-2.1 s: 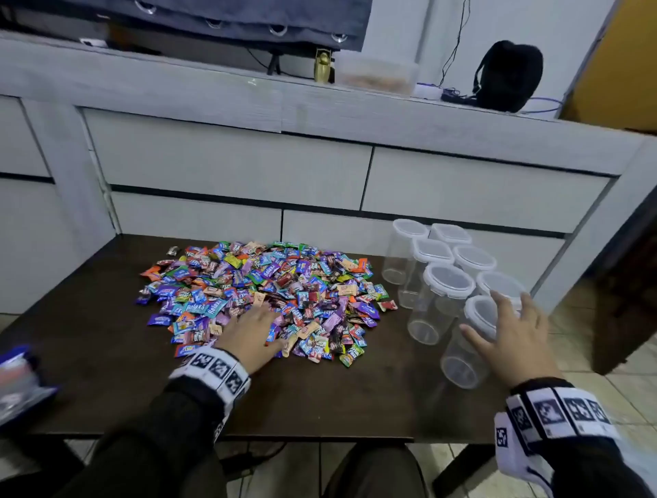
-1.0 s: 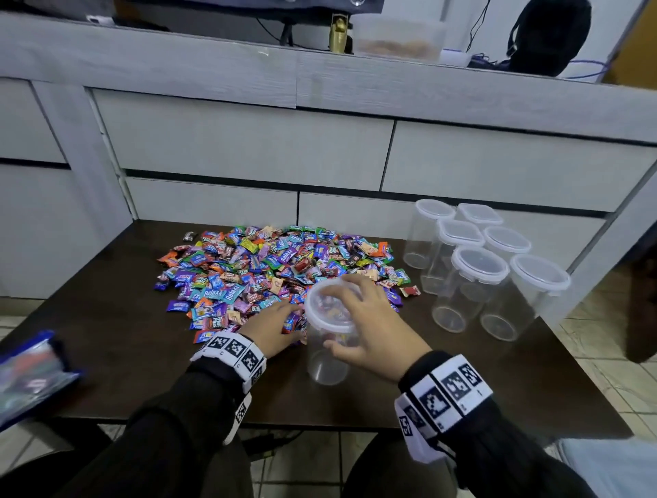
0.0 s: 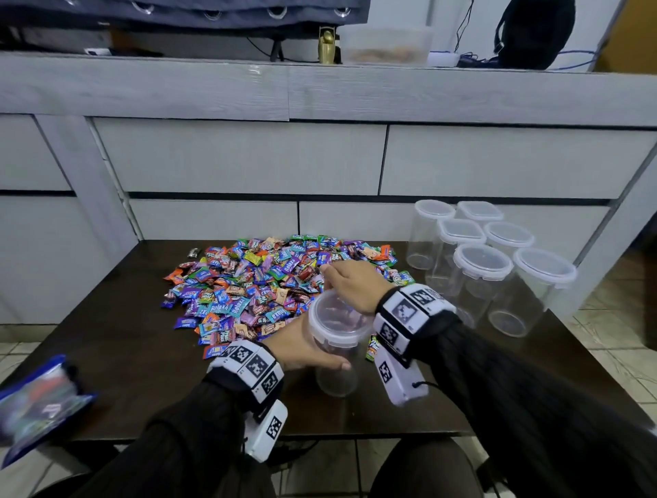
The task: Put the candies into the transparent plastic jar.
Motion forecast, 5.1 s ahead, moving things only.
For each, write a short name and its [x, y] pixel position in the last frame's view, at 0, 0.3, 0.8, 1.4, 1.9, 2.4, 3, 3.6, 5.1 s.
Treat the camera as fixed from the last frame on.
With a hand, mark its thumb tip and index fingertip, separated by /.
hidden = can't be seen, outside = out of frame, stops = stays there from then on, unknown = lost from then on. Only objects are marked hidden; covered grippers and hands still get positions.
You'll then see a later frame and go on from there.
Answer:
clear plastic jar: [339, 351] [339, 355] [342, 352] [343, 350] [346, 338] [345, 337] [347, 340] [348, 339] [340, 351]
round clip-on plastic lid: [341, 317] [341, 321] [343, 317] [344, 310] [345, 295] [344, 295] [347, 298] [349, 296] [442, 357]
left hand: [350, 364]/[352, 313] [344, 365]/[353, 316] [360, 366]/[347, 306] [354, 350]/[345, 295] [366, 340]/[353, 287] [363, 343]/[350, 286] [364, 344]/[360, 295] [365, 344]/[360, 297] [354, 369]/[345, 310]
right hand: [322, 264]/[331, 291] [325, 277]/[335, 297] [337, 262]/[348, 286] [341, 275]/[346, 291] [349, 255]/[368, 282] [340, 261]/[365, 282] [354, 258]/[368, 289] [362, 262]/[369, 292] [418, 374]/[434, 337]

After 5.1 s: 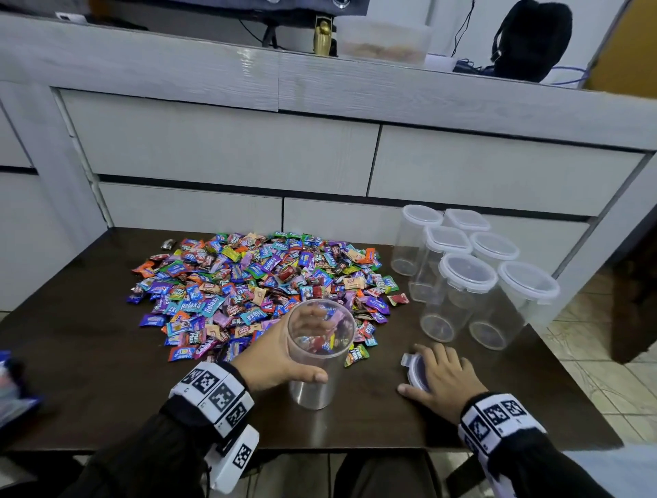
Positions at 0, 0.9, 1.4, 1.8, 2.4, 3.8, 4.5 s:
round clip-on plastic lid: [423, 374] [418, 357] stops
handful of wrapped candies: hidden hidden hidden hidden [260, 290] [330, 314] [333, 328]
handful of wrapped candies: hidden hidden hidden hidden [344, 292] [360, 281] [365, 273]
left hand: [330, 382]/[325, 316] [271, 350]/[249, 297] [263, 316]/[267, 294] [282, 326]/[271, 289] [264, 286]/[259, 280] [332, 318]/[328, 314] [346, 328]/[343, 323]
right hand: [396, 385]/[414, 346] [306, 334]/[321, 300] [320, 327]/[323, 299] [303, 330]/[321, 299] [341, 290]/[341, 285] [352, 275]/[354, 274] [357, 269]/[359, 267]

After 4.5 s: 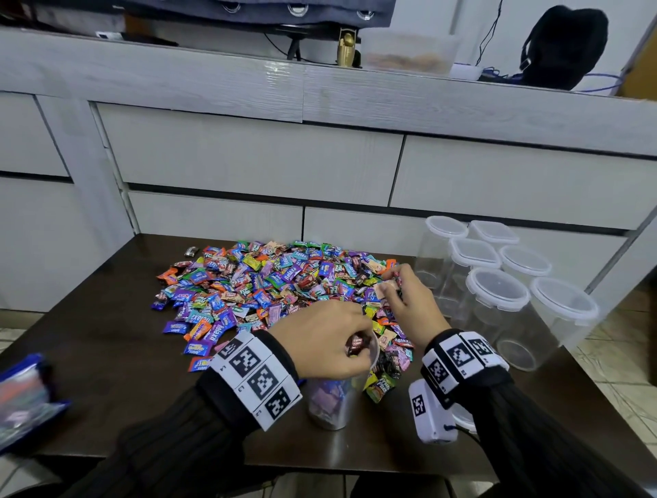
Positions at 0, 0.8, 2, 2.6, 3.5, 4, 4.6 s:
handful of wrapped candies: [356, 343] [329, 403] stops
handful of wrapped candies: [389, 286] [349, 287] [346, 330] hidden hidden hidden hidden
left hand: [371, 345]/[367, 340] [344, 376]/[318, 293] [339, 392]/[339, 310] [269, 374]/[230, 314] [265, 352]/[292, 323] [300, 358]/[292, 322] [288, 319]/[279, 310]
right hand: [382, 282]/[383, 281] [341, 280]/[342, 275] [334, 320]/[326, 318] [355, 381]/[379, 329] [344, 342]/[340, 326] [325, 367]/[331, 326] [360, 319]/[355, 309]

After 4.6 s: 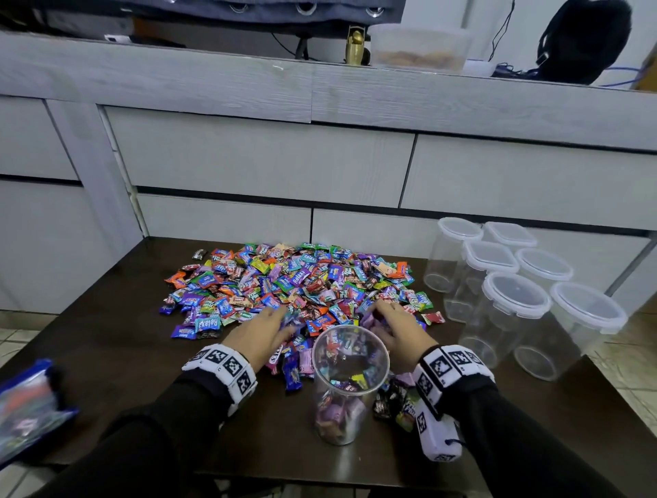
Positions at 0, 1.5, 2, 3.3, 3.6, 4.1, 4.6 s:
clear plastic jar: [346, 386] [346, 386] [346, 386] [346, 386] [346, 392] [342, 400] [339, 409]
handful of wrapped candies: [288, 321] [355, 318] [360, 334] [356, 355] hidden hidden hidden
handful of wrapped candies: [374, 318] [392, 324] [396, 327] [386, 297] [396, 285] [348, 345] [335, 358]
left hand: [297, 325]/[288, 314] [375, 315]/[368, 310] [370, 339]/[365, 329] [370, 353]/[370, 349] [382, 361]/[350, 317] [372, 405]/[342, 287] [376, 409]/[350, 297]
right hand: [371, 325]/[366, 315] [392, 335]/[387, 326] [394, 332]/[387, 325] [377, 300]/[374, 294] [382, 288]/[379, 279] [341, 350]/[332, 339] [324, 364]/[317, 349]

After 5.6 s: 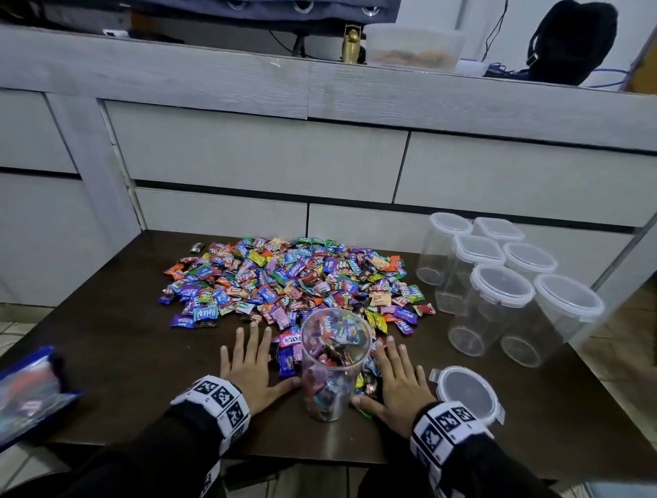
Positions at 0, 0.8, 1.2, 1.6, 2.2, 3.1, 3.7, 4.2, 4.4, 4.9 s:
handful of wrapped candies: hidden hidden hidden [293, 320] [293, 258] [343, 331] [348, 324] [332, 338] [330, 342] hidden
handful of wrapped candies: hidden hidden hidden [359, 315] [385, 301] [388, 305] [387, 307] [386, 272] [348, 278] [316, 331]
left hand: [301, 373]/[267, 326] [313, 358]/[300, 309] [306, 342]/[304, 313] [301, 322]/[294, 317] [307, 254]/[305, 264] [357, 337]/[355, 320] [359, 325]/[358, 318] [358, 357]/[347, 295] [344, 381]/[326, 276] [345, 371]/[328, 285]
right hand: [351, 397]/[379, 341] [336, 355]/[353, 314] [349, 341]/[343, 321] [362, 328]/[356, 317] [386, 298]/[381, 294] [387, 303]/[384, 299] [386, 307]/[382, 303] [387, 268]/[384, 262] [344, 273]/[337, 265] [302, 317]/[307, 319]

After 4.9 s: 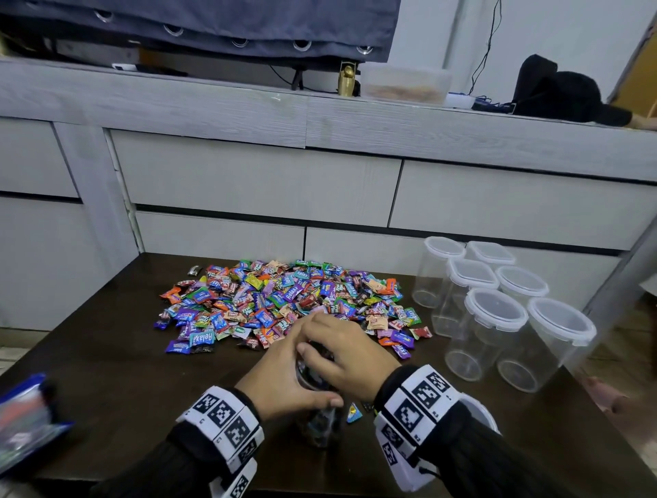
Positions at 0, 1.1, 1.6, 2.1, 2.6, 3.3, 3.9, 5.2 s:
handful of wrapped candies: hidden hidden hidden hidden [282, 330] [287, 290] [343, 354] [326, 363]
handful of wrapped candies: hidden hidden hidden hidden [366, 327] [368, 337] [377, 334] [347, 301]
left hand: [343, 399]/[326, 310] [287, 389]/[261, 335] [303, 372]/[295, 316] [294, 343]/[292, 323] [290, 324]/[284, 315] [302, 286]/[298, 301] [356, 353]/[347, 342] [339, 408]/[317, 305]
right hand: [300, 344]/[305, 345] [354, 383]/[367, 352] [319, 359]/[329, 318] [339, 357]/[336, 325] [357, 330]/[360, 316] [360, 336]/[361, 332] [369, 333]/[373, 333] [339, 298]/[336, 295]

